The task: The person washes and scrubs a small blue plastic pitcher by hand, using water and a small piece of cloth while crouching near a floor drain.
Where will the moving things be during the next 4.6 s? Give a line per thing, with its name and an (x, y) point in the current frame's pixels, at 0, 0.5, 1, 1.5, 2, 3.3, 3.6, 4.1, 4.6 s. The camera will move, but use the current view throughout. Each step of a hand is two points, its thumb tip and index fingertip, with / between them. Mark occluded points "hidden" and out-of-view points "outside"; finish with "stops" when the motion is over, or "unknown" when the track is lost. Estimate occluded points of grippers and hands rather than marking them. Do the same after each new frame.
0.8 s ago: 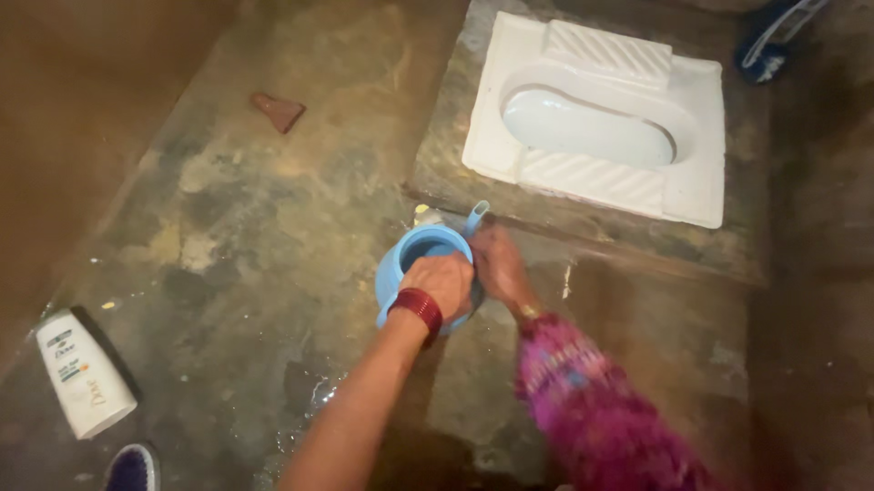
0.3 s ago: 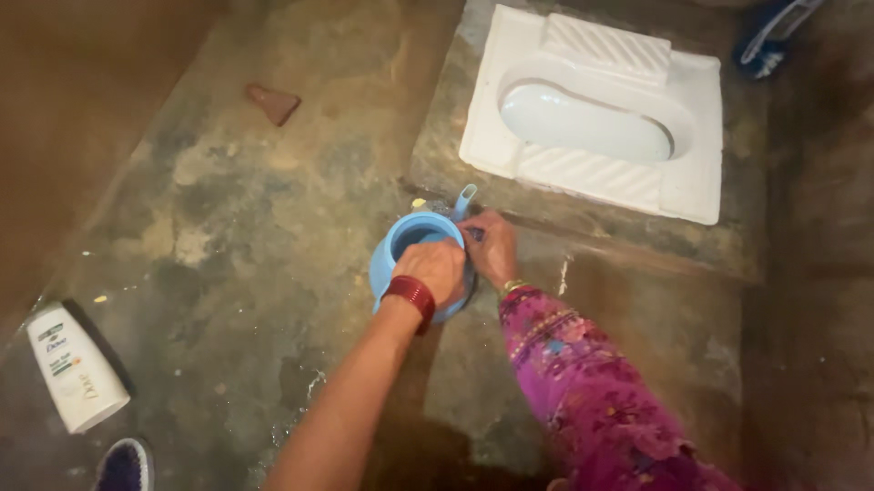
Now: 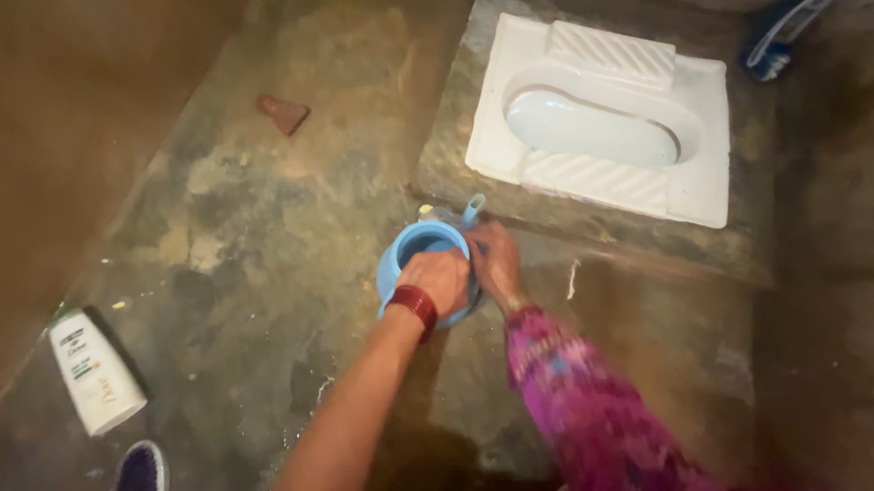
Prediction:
blue plastic pitcher: (426, 270) (421, 273) (394, 271) (368, 267) (377, 253) (390, 265) (390, 264) (392, 269) (381, 257)
small grey scrubbing cloth: (479, 247) (497, 312) (452, 283) (408, 253) (414, 267) (420, 278) (425, 286) (431, 290) (412, 251)
left hand: (456, 281)/(453, 276) (418, 290)/(403, 276) (402, 242)/(381, 255) (358, 231)/(339, 245) (363, 200)/(347, 217) (388, 207)/(376, 215) (387, 200)/(370, 214) stops
right hand: (468, 242)/(465, 236) (513, 305)/(506, 295) (445, 294)/(444, 272) (398, 256)/(398, 234) (409, 290)/(401, 266) (413, 278)/(416, 254) (418, 283)/(423, 260) (417, 280)/(424, 264) (407, 262)/(406, 253)

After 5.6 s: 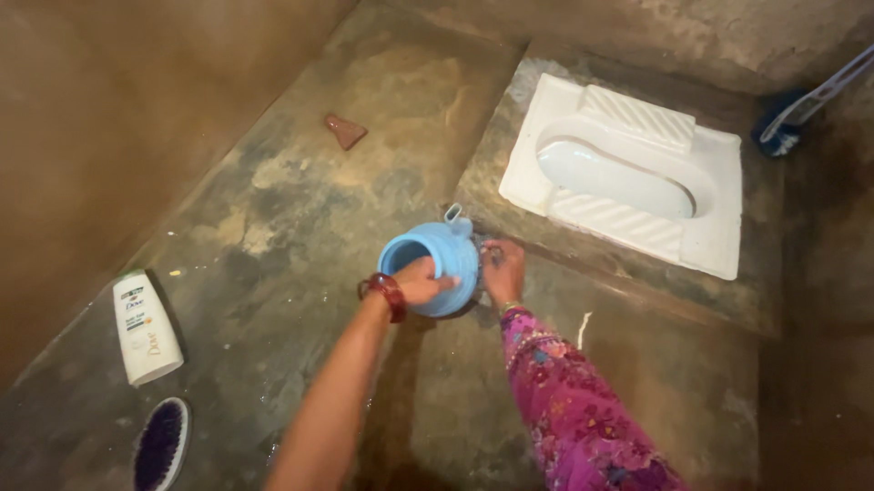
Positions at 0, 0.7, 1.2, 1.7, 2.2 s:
blue plastic pitcher: (436, 267) (420, 264) (447, 279) (413, 291) (413, 291)
small grey scrubbing cloth: (489, 255) (441, 264) (487, 238) (520, 271) (472, 288)
left hand: (452, 279)/(446, 270) (426, 204)/(417, 228) (479, 298)/(459, 274) (446, 286)/(444, 284) (461, 280)/(447, 279)
right hand: (486, 250)/(488, 243) (441, 279)/(443, 251) (488, 236)/(485, 230) (530, 264)/(534, 255) (465, 275)/(465, 267)

